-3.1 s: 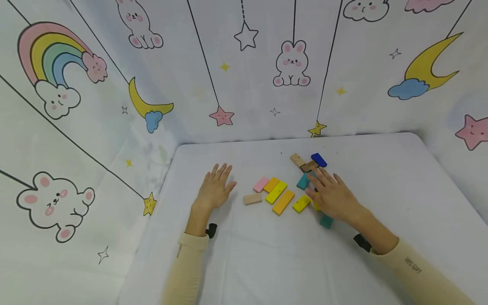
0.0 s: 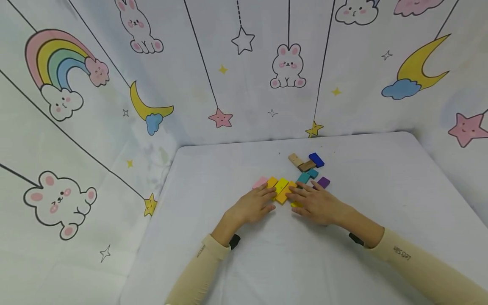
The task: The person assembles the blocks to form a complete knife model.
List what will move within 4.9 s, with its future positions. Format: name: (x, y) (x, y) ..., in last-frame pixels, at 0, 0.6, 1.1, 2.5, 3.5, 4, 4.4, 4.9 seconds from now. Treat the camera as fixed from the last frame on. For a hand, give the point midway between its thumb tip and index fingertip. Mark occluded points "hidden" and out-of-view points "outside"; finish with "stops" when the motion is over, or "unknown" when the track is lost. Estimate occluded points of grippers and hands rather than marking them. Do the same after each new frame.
long yellow block: (278, 188) (281, 186) hidden (288, 174) (273, 171) (268, 171) (264, 170) (262, 170)
long orange block: (286, 192) (291, 191) (297, 188) (306, 177) (299, 173) (295, 171) (290, 170) (285, 170)
teal rectangular block: (303, 179) (308, 177) (312, 176) (322, 170) stops
small teal cube: (313, 174) (316, 169) (317, 167) (326, 164) stops
right hand: (292, 204) (298, 203) (303, 200) (309, 188) (301, 182) (296, 181) (290, 181) (287, 181)

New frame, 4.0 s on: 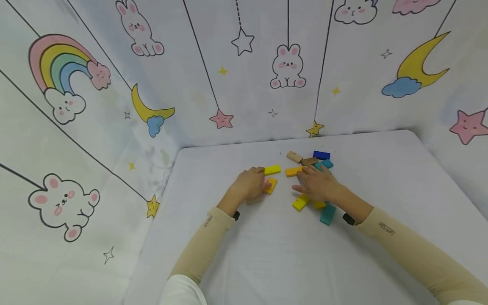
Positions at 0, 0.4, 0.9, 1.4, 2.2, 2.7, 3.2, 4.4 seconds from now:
long yellow block: (269, 171) (265, 170) (263, 170) (257, 170) (254, 167) (252, 167) stops
long orange block: (297, 171) (291, 169) (287, 170) hidden hidden (274, 166) stops
left hand: (269, 179) (264, 179) (263, 179) (258, 178) (255, 176) (253, 176) stops

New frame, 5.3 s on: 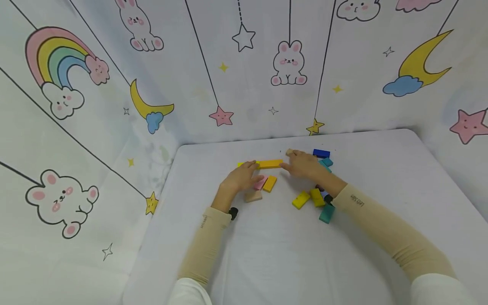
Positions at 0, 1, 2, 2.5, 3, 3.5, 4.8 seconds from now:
light wooden block: (291, 152) (292, 153) (291, 155) (291, 158) (291, 159) stops
right hand: (286, 158) (291, 159) (291, 161) (294, 163) stops

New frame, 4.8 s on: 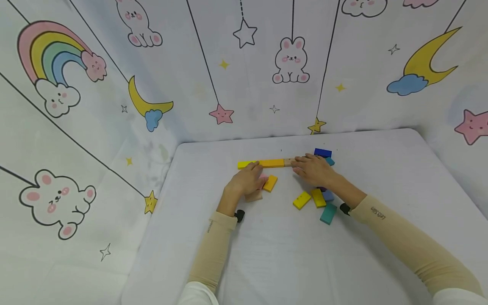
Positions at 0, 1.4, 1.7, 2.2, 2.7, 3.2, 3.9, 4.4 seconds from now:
right hand: (295, 166) (312, 166) (311, 166) (312, 167) (310, 169) (310, 169) (320, 170) (324, 176)

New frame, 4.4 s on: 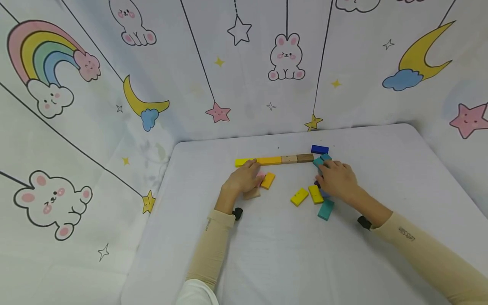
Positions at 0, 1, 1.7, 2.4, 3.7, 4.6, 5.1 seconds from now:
right hand: (321, 172) (323, 169) (321, 166) (320, 165) (310, 167) (278, 182) (272, 193)

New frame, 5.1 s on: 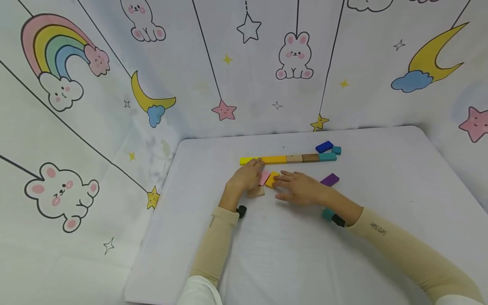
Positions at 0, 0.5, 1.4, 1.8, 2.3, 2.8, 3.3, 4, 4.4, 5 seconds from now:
short orange block: (272, 180) (274, 179) (279, 177) (281, 175) (282, 172) (282, 169) stops
right hand: (276, 192) (277, 194) (278, 192) (280, 190) (281, 187) (281, 184) stops

